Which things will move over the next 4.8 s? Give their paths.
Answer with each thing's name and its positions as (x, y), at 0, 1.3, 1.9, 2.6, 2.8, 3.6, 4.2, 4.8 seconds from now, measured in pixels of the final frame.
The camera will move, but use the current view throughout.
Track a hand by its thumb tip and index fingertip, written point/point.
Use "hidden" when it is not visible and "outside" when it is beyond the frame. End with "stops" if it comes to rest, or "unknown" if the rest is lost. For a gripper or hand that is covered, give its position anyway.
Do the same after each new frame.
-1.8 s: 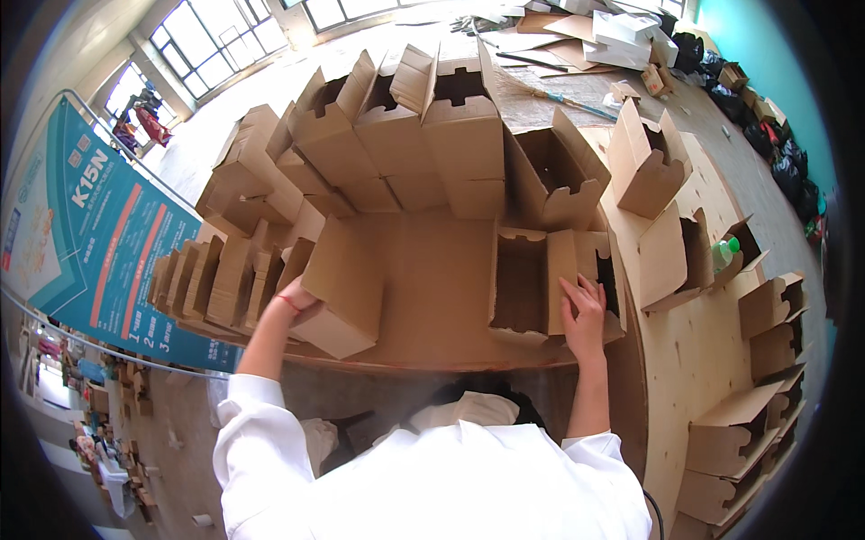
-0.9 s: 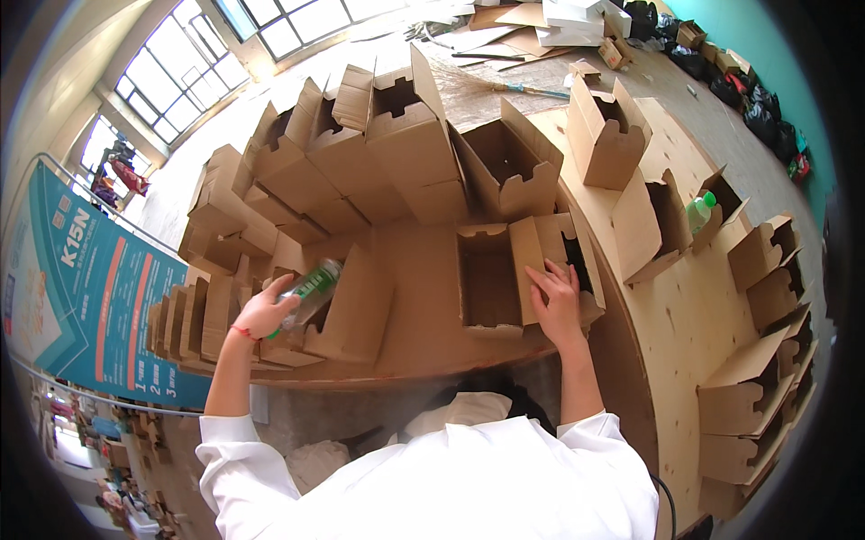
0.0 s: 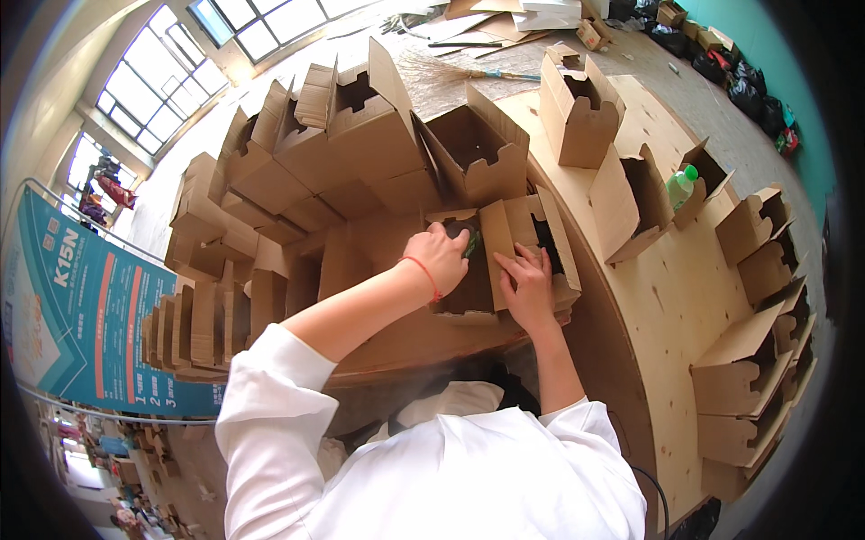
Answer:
brown cardboard box: (462, 270) (452, 259) (452, 262) (468, 256) (500, 250) stops
brown cardboard box: (322, 281) (322, 281) (322, 281) (322, 281) (322, 281) (381, 282) (379, 295) (389, 297)
clear plastic bottle with green cap and label: (468, 244) hidden (467, 265) stops
left hand: (464, 262)/(463, 232) (447, 238)/(438, 215) (415, 253)/(413, 219) (468, 289)/(444, 256) (492, 284)/(470, 251) (434, 321)/(443, 317) (373, 316)/(369, 292) (386, 320)/(378, 298)
right hand: (505, 272)/(498, 255) (464, 309)/(459, 278) (472, 298)/(474, 260) (467, 324)/(469, 274) (482, 319)/(476, 272) (410, 306)/(425, 259) (442, 307)/(434, 279) (427, 318)/(430, 286)

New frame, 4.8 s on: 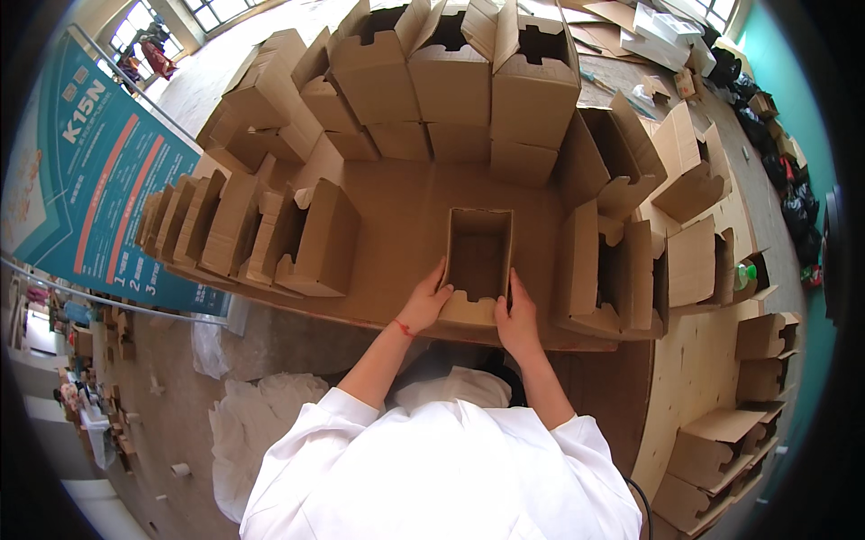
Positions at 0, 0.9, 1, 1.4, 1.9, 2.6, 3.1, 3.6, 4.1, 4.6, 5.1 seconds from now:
brown cardboard box: (477, 267) (476, 269) (472, 267) (472, 266) (473, 264) (468, 248) (467, 245) (480, 256) (464, 246) (472, 252) (544, 255)
clear plastic bottle with green cap and label: hidden hidden hidden hidden (303, 254) (448, 295) (474, 265) (479, 269) hidden hidden hidden
left hand: (452, 285)/(447, 258) (307, 254)/(307, 259) (306, 285)/(302, 287) (327, 279)/(322, 275) (309, 238)/(299, 229) (410, 282)/(441, 290) (477, 287)/(459, 247) (478, 239)/(476, 200) (456, 252)/(458, 247) (440, 271)/(441, 263) (520, 287)/(514, 263)

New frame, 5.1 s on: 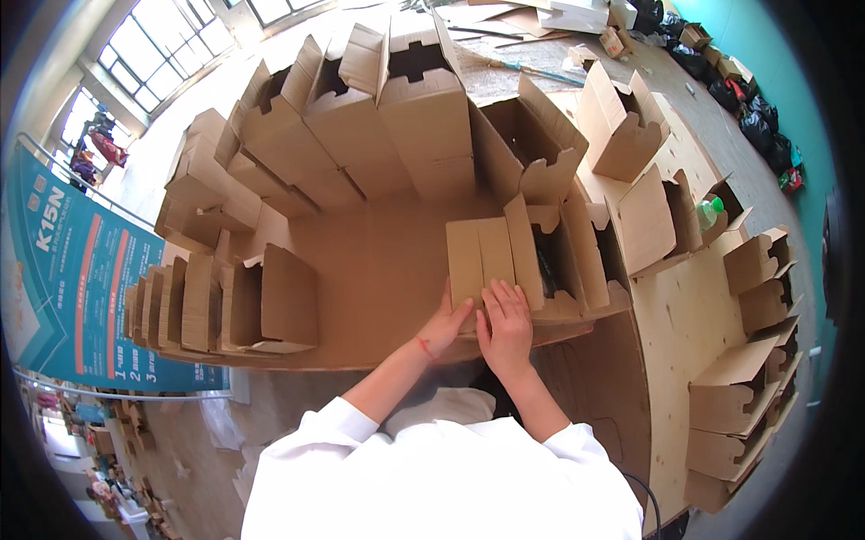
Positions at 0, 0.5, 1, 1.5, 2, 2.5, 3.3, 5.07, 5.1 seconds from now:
brown cardboard box: (272, 300) (272, 300) (383, 282) (425, 294) (426, 294) (425, 293) (425, 296) (420, 285) (421, 284)
brown cardboard box: (226, 304) (226, 304) (226, 304) (226, 304) (242, 317) (254, 309) (250, 306) (248, 320) (248, 320)
clear plastic bottle with green cap and label: hidden hidden hidden hidden hidden hidden (230, 319) (426, 294) (426, 294)
left hand: (470, 298)/(462, 277) (282, 296)/(253, 284) (412, 318)/(403, 326) (247, 284)/(238, 272) (239, 326)/(241, 313) (254, 341)/(252, 341) (239, 319)/(223, 314) (420, 309)/(420, 271) (420, 301)/(419, 260)
right hand: (478, 313)/(482, 290) (468, 316)/(470, 288) (428, 309)/(447, 270) (456, 293)/(456, 262) (460, 290)/(459, 262) (461, 292)/(461, 265) (459, 295)/(459, 269) stops

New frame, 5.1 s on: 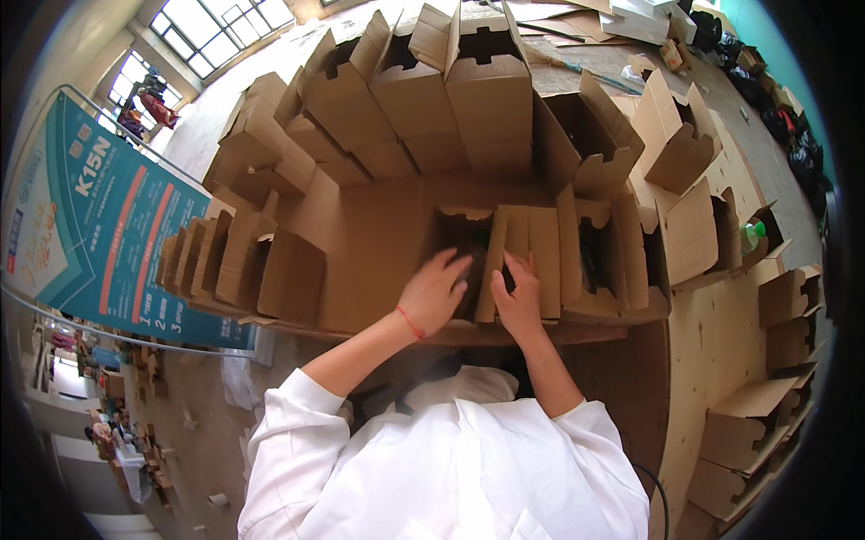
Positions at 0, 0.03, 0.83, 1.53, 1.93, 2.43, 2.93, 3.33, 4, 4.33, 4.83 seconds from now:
brown cardboard box: (286, 279) (286, 279) (286, 279) (286, 279) (286, 279) (285, 283) (387, 267) (410, 258) (416, 266) stops
large brown cardboard box: (245, 258) (245, 258) (245, 258) (245, 258) (245, 258) (245, 258) (245, 258) (245, 258) (242, 260) (247, 262) (261, 263)
left hand: (460, 288)/(465, 249) (461, 278)/(466, 237) (437, 297)/(468, 247) (434, 249)/(430, 220) (450, 290)/(458, 275) (272, 278)/(243, 275) (410, 287)/(407, 291) (439, 342)/(431, 314) (226, 290)/(234, 279) (240, 286)/(244, 283) (250, 289)/(246, 289)
right hand: (495, 274)/(499, 249) (496, 274)/(500, 249) (493, 275)/(499, 247) (460, 302)/(460, 283) (451, 308)/(451, 276) (448, 315)/(445, 282) (442, 308)/(447, 272) (452, 258)/(461, 238) (463, 258)/(466, 240) stops

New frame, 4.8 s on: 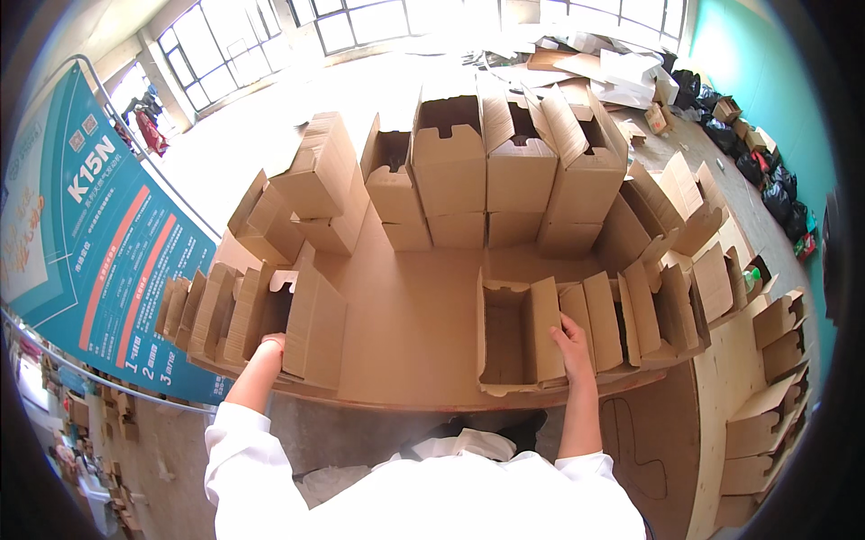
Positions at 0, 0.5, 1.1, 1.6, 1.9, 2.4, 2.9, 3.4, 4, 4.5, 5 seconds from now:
brown cardboard box: (515, 335) (516, 337) (514, 334) (514, 335) (513, 333) (513, 329) (513, 333) (505, 318) (509, 323) (507, 326) (520, 323)
large brown cardboard box: (300, 324) (299, 324) (299, 325) (308, 326) (308, 326) (308, 326) (308, 326) (308, 326) (308, 326) (299, 326) (439, 329)
clear plastic bottle with green cap and label: hidden hidden hidden (272, 331) (490, 380) (508, 336) (508, 332) hidden hidden hidden hidden
left hand: (285, 353)/(278, 351) (292, 369)/(299, 379) (299, 359)/(304, 364) (231, 358)/(276, 340) (470, 375)/(492, 369) (518, 348)/(485, 321) (484, 370)/(505, 325) (495, 347)/(500, 312) (492, 347)/(481, 331) (310, 345)/(298, 352) (489, 378)/(480, 356)
right hand: (551, 329)/(547, 312) (550, 330)/(545, 314) (547, 328)/(543, 310) (549, 328)/(544, 313) (547, 326)/(542, 308) (542, 328)/(539, 312) (542, 330)/(540, 314) (498, 344)/(503, 318) (493, 366)/(498, 336) (494, 364)/(499, 336) (482, 335)/(486, 319)

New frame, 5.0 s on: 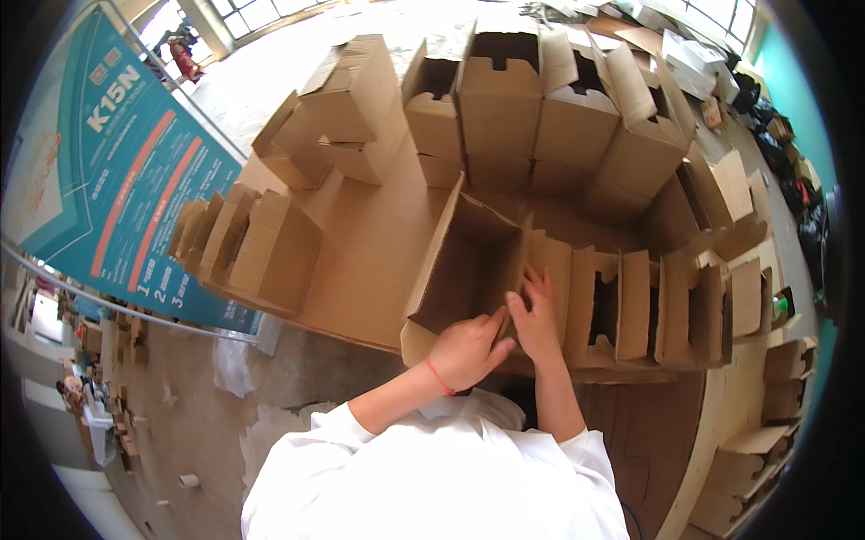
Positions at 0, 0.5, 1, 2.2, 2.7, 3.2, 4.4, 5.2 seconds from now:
large brown cardboard box: (466, 277) (461, 285) (467, 281) (468, 281) (466, 281) (476, 277) (435, 271) (447, 277)
clear plastic bottle with green cap and label: hidden hidden hidden hidden (226, 231) (464, 310) (434, 297) hidden
left hand: (509, 341)/(504, 314) (231, 238)/(234, 245) (248, 249)/(245, 262) (271, 278)/(265, 286) (225, 245)/(195, 229) (460, 339)/(450, 292) (406, 334)/(407, 308) (407, 297)/(401, 266)
right hand: (510, 292)/(516, 275) (524, 300)/(514, 287) (528, 301)/(519, 288) (524, 302)/(517, 291) (521, 300)/(514, 290) (523, 298)/(516, 288) (523, 306)/(517, 288) (439, 253)/(441, 220)

